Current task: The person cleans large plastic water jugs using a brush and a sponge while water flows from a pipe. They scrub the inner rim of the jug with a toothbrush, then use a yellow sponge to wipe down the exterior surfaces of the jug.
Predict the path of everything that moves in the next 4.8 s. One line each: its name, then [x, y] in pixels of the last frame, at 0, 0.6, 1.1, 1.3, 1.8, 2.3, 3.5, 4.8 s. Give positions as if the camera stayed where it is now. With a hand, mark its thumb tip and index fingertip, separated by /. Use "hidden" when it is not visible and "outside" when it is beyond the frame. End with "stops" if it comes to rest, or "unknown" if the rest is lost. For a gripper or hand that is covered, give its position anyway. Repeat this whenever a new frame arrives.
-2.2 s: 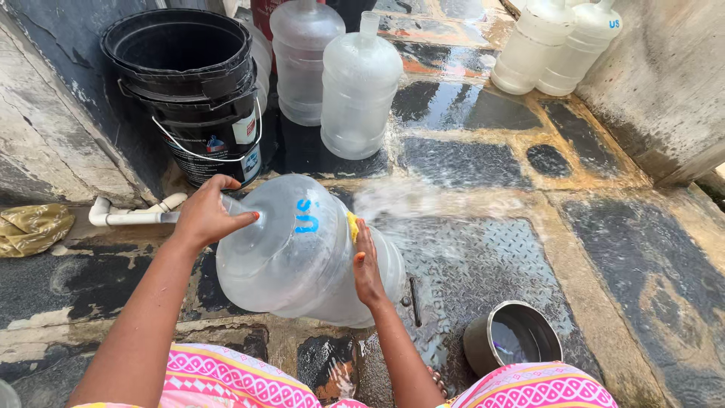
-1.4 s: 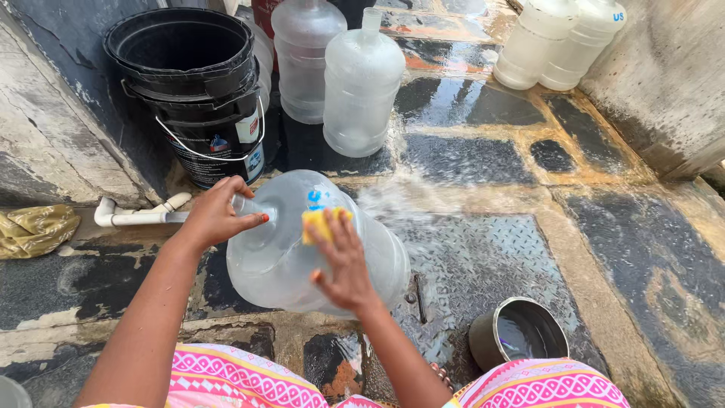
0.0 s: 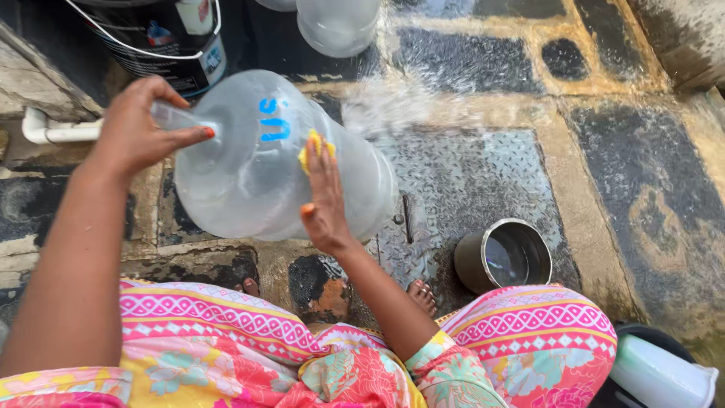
yellow sponge: [316, 153] [350, 138] [297, 200] [310, 159] [305, 197] [345, 156] [332, 143] hidden
left hand: [208, 139]/[178, 111] [200, 143]/[171, 115] [201, 132]/[167, 108] [213, 142]/[180, 112] [209, 141]/[179, 117] [203, 142]/[175, 119] [189, 127]/[166, 123] [179, 125]/[157, 121]
right hand: [309, 208]/[316, 149] [364, 164]/[346, 135] [263, 256]/[270, 204] [283, 225]/[317, 157] [278, 239]/[306, 190] [332, 196]/[339, 151] [334, 192]/[318, 139] [412, 199]/[384, 197]

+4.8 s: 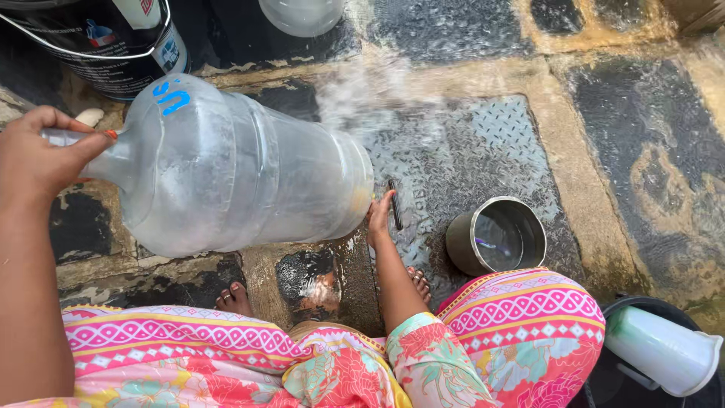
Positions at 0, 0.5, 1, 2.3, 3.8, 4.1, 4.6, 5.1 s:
large clear plastic water jug: [236, 168] [230, 158] [228, 180] [225, 160] [220, 166] [222, 175] [232, 170] [228, 168]
yellow sponge: hidden [305, 145] [219, 111] [344, 171] [260, 162] [360, 159] [320, 160] [252, 161]
left hand: [112, 138]/[87, 136] [128, 144]/[82, 123] [135, 149]/[97, 136] [122, 145]/[90, 140] [117, 169]/[116, 171] [116, 166]/[116, 172] [111, 137]/[107, 157] [118, 149]/[107, 166]
right hand: [393, 187]/[365, 188] [300, 180]/[304, 138] [241, 134]/[230, 95] [331, 180]/[350, 152] [253, 221]/[267, 165] [376, 160]/[368, 157] [403, 177]/[372, 183] [256, 221]/[256, 163]

